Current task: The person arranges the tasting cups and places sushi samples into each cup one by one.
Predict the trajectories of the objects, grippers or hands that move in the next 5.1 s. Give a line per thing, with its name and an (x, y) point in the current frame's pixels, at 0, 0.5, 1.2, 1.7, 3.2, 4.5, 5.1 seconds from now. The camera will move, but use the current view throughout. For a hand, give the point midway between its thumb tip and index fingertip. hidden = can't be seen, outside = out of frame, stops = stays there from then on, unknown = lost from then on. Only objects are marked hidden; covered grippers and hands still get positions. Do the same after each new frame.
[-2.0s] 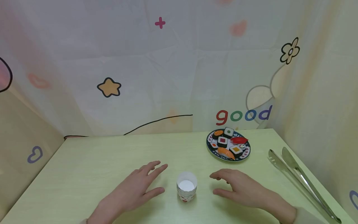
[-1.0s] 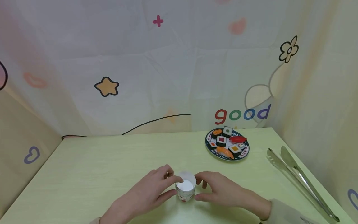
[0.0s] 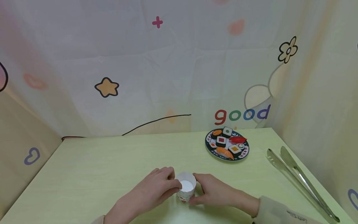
white paper cup with orange print: (186, 184) (186, 184) (185, 184) (185, 183) (184, 173) (156, 168) (146, 170)
stack of patterned paper cups: (186, 188) (186, 188) (185, 189) (186, 189) (187, 190) (194, 192) (195, 192)
left hand: (181, 186) (181, 186) (180, 186) (180, 186) (177, 176) (154, 169) (145, 169)
right hand: (187, 187) (187, 187) (186, 187) (185, 186) (187, 186) (195, 193) (196, 192)

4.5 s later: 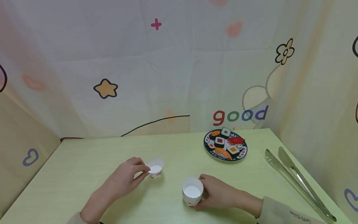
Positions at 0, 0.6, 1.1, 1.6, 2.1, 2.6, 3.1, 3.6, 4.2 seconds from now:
white paper cup with orange print: (155, 169) (145, 171) (142, 169) stops
left hand: (153, 169) (143, 170) (141, 170) (140, 169) (150, 168) (162, 172) (170, 177) (177, 180) (185, 187)

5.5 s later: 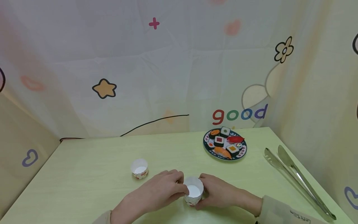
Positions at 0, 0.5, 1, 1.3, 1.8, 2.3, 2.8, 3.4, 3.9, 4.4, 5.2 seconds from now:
white paper cup with faint blue print: (194, 189) (193, 188) (193, 187) (193, 185) (192, 184) (190, 178) (183, 173) (176, 168) (169, 165) (166, 166) (166, 166)
left hand: (186, 190) (185, 190) (186, 186) (186, 185) (185, 183) (182, 178) (177, 172) (171, 167) (166, 165) (163, 165) (167, 167)

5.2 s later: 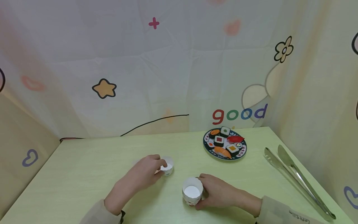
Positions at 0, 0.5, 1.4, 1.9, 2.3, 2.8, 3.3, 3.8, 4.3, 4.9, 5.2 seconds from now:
white paper cup with colorful print: hidden (192, 190) (193, 190) (193, 189) (193, 188) (193, 185) (193, 176) (190, 168) (187, 164) stops
left hand: (167, 167) (180, 177) (187, 190) (187, 190) (187, 190) (187, 186) (187, 176) (184, 168) (182, 163) stops

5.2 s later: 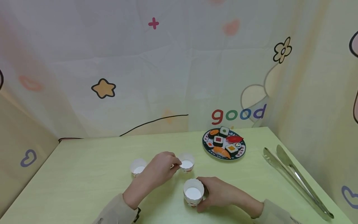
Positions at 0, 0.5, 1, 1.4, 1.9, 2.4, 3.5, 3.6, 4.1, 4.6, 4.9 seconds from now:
white paper cup with red print: hidden hidden hidden hidden hidden (193, 191) (195, 191) (196, 191) (199, 193) (200, 192) (202, 192)
stack of patterned paper cups: (194, 193) (193, 193) (193, 193) (193, 193) (194, 193) (193, 193) (195, 193) (196, 193) (198, 195) (200, 196) (201, 197)
left hand: (182, 163) (183, 166) (183, 165) (185, 163) (187, 164) (189, 169) (189, 192) (189, 192) (192, 193) (193, 193) (195, 190)

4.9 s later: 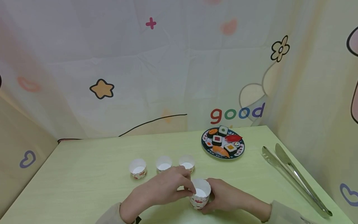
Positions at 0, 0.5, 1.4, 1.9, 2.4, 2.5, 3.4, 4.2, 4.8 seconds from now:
white paper cup with red print: (201, 191) (203, 186) (206, 166) stops
stack of patterned paper cups: (200, 197) (202, 199) (205, 200) (207, 202) (207, 202) (207, 202) (207, 202) (205, 201) (202, 200)
left hand: (194, 189) (197, 184) (201, 166) (202, 165) (204, 163) (204, 163) (204, 163) (201, 171) (196, 177)
right hand: (199, 193) (199, 192) (205, 199) (205, 200) (206, 200) (206, 200) (206, 200) (204, 199) (201, 199)

